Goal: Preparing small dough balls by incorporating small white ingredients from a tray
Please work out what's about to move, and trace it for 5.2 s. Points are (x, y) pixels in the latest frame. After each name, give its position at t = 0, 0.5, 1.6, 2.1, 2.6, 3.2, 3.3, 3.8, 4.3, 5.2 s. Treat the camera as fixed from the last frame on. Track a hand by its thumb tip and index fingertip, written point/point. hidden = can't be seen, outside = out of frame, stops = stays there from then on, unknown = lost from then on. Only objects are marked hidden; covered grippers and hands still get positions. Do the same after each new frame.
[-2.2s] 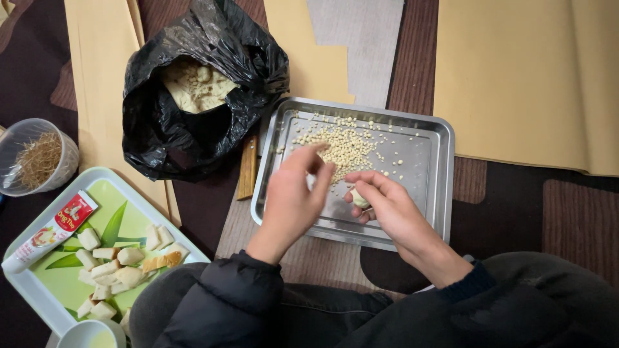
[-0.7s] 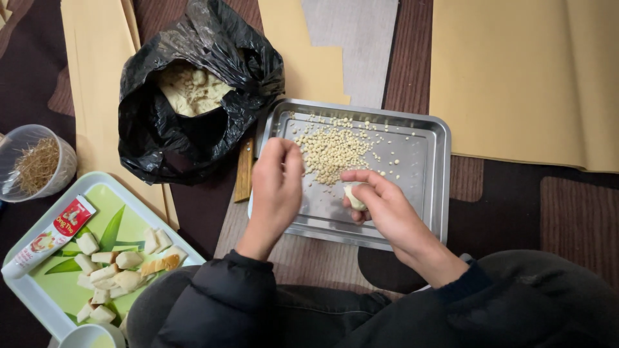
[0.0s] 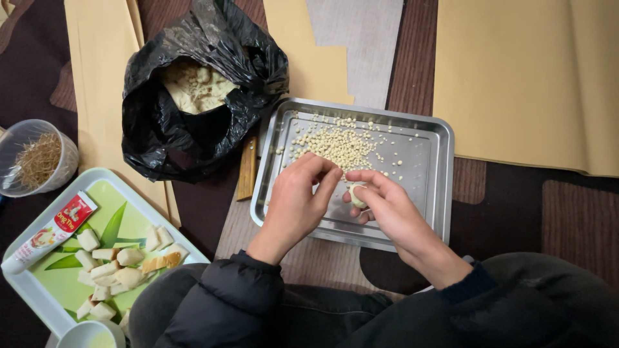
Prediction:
pale dough lump: (358, 196) (357, 197) (355, 195) (358, 196) (360, 197) (356, 218) (357, 220) (369, 231) (381, 223) (391, 295)
left hand: (340, 172)/(334, 183) (346, 181)/(346, 157) (339, 179)/(338, 184) (334, 161)/(320, 180) (333, 162)/(317, 192) (312, 212)/(296, 167) (326, 220)/(317, 185) (363, 243)/(362, 230) (360, 272)/(352, 269) (381, 310)/(378, 304)
right hand: (355, 189)/(346, 175) (356, 190)/(346, 176) (357, 194)/(345, 174) (359, 190)/(344, 176) (360, 190)/(348, 176) (359, 210)/(349, 192) (365, 211)/(351, 193) (374, 215)/(361, 206) (382, 225)/(372, 218) (379, 277)/(376, 285)

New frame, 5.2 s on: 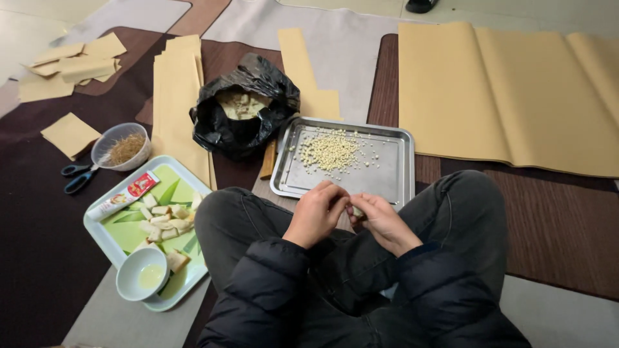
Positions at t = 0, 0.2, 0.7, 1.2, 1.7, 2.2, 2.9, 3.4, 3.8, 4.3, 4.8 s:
pale dough lump: (357, 210) (358, 215) (361, 208) (363, 202) (365, 195) (354, 206) (353, 198) (362, 193) (363, 193) (363, 192) (363, 198)
left hand: (347, 202)/(346, 201) (331, 192)/(330, 191) (330, 190)/(327, 199) (336, 197)/(325, 212) (333, 194)/(334, 187) (347, 210)/(345, 208) (333, 186)/(333, 187) (346, 197)/(348, 190) (344, 198)/(343, 196) (337, 191)/(335, 195) (342, 196)/(336, 205)
right hand: (349, 196)/(347, 204) (350, 203)/(349, 211) (347, 200)/(347, 217) (344, 208)/(347, 228) (359, 200)/(363, 172) (351, 220)/(345, 180) (353, 201)/(342, 200) (351, 192)/(348, 196) (350, 195)/(348, 201) (349, 192)/(354, 200) (355, 186)/(354, 197)

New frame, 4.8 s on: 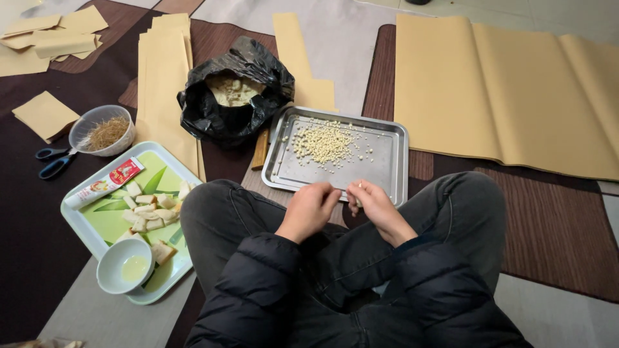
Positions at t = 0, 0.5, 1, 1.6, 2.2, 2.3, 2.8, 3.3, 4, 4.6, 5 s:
pale dough lump: (359, 196) (363, 192) (359, 193) (358, 203) (343, 213) (340, 213) (355, 192) (364, 188) (364, 197) (360, 200) (358, 201)
left hand: (338, 193)/(332, 202) (339, 194)/(332, 165) (341, 195)/(342, 190) (334, 184)/(327, 194) (326, 198)/(319, 205) (330, 200)/(318, 210) (328, 196)/(332, 188) (312, 172)/(311, 167) (159, 204)/(161, 202) (164, 209)/(166, 208) (121, 223)/(119, 216)
right hand: (351, 184)/(350, 195) (352, 181)/(352, 192) (345, 189)/(348, 197) (351, 182)/(350, 196) (332, 217)/(335, 215) (333, 220)/(336, 224) (341, 195)/(346, 175) (360, 193)/(356, 181) (359, 182)/(358, 200) (356, 186)/(355, 200) (355, 188)/(352, 201)

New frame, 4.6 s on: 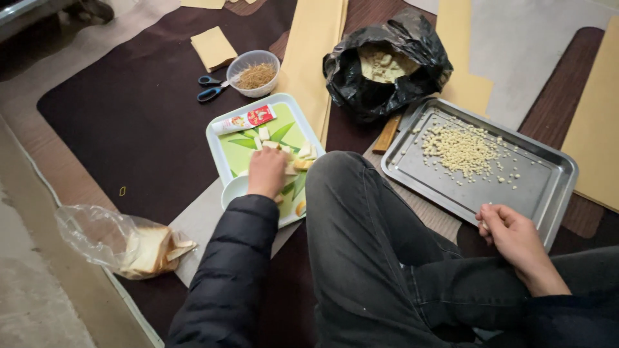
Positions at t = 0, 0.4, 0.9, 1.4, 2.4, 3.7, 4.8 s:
pale dough lump: (486, 226) (483, 227) (483, 226) (482, 226) (478, 226) (483, 211) (472, 213)
small piece of white bread: hidden hidden hidden (242, 188) (228, 185) hidden hidden
left hand: (278, 163)/(279, 163) (248, 166)/(248, 158) (241, 193)/(240, 194) (235, 190)/(235, 188) (222, 192)/(221, 186) unknown
right hand: (486, 208)/(476, 223) (484, 210)/(474, 223) (483, 209)/(474, 222) (483, 209)/(473, 222) (479, 211)/(469, 221) (490, 207)/(474, 201) (478, 209)/(465, 199)

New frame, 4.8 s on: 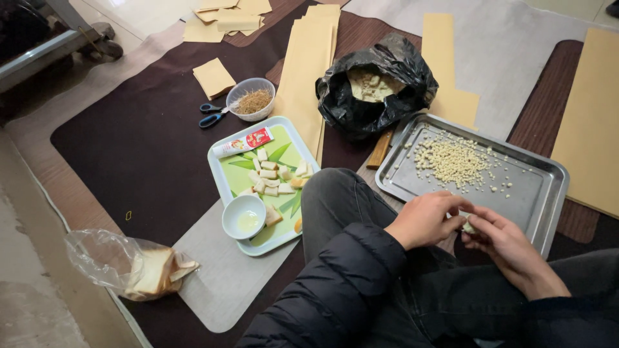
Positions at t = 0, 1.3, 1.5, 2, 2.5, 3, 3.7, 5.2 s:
pale dough lump: (467, 223) (475, 224) (478, 223) (464, 229) (466, 234) (470, 242) (462, 237) hidden
left hand: (459, 220)/(467, 210) (453, 216)/(440, 220) (455, 223)/(439, 228) (457, 231)/(457, 225) (456, 226)/(454, 225) (452, 207)/(440, 217) (455, 229)/(454, 225) (453, 226)/(439, 230)
right hand: (474, 220)/(461, 210) (479, 218)/(468, 223) (482, 217)/(470, 220) (466, 225)/(461, 213) (466, 223)/(457, 228) (468, 227)/(456, 222) (460, 228)/(454, 230) (461, 226)/(457, 234)

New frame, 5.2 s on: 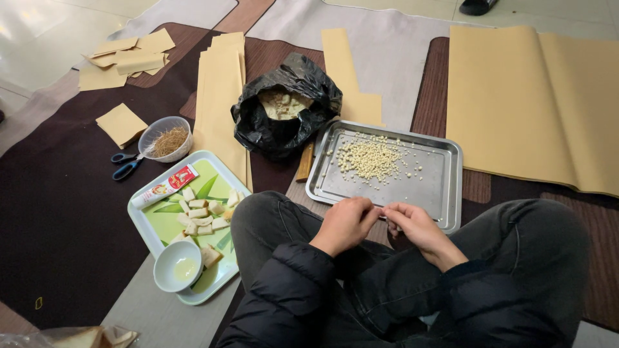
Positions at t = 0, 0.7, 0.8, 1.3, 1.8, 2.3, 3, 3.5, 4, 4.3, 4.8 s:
pale dough lump: hidden (389, 209) (387, 215) (385, 214) (383, 213) (391, 219) (408, 199) (388, 213) (382, 225) (382, 222) (386, 220)
left hand: (377, 212)/(368, 218) (375, 213)/(375, 205) (379, 217)/(378, 209) (380, 222)/(383, 218) (377, 210)/(373, 210) (373, 200)/(368, 203) (382, 217)/(365, 229) (381, 219)/(382, 211) (378, 217)/(377, 216) (377, 212)/(373, 214) (375, 204)/(362, 210)
right hand: (386, 210)/(385, 218) (391, 211)/(395, 187) (387, 217)/(387, 194) (386, 229)/(381, 193) (385, 220)/(377, 201) (390, 211)/(382, 202) (405, 206)/(410, 185) (388, 221)/(385, 193) (384, 223)/(377, 199) (384, 223)/(374, 203) (387, 218)/(378, 203)

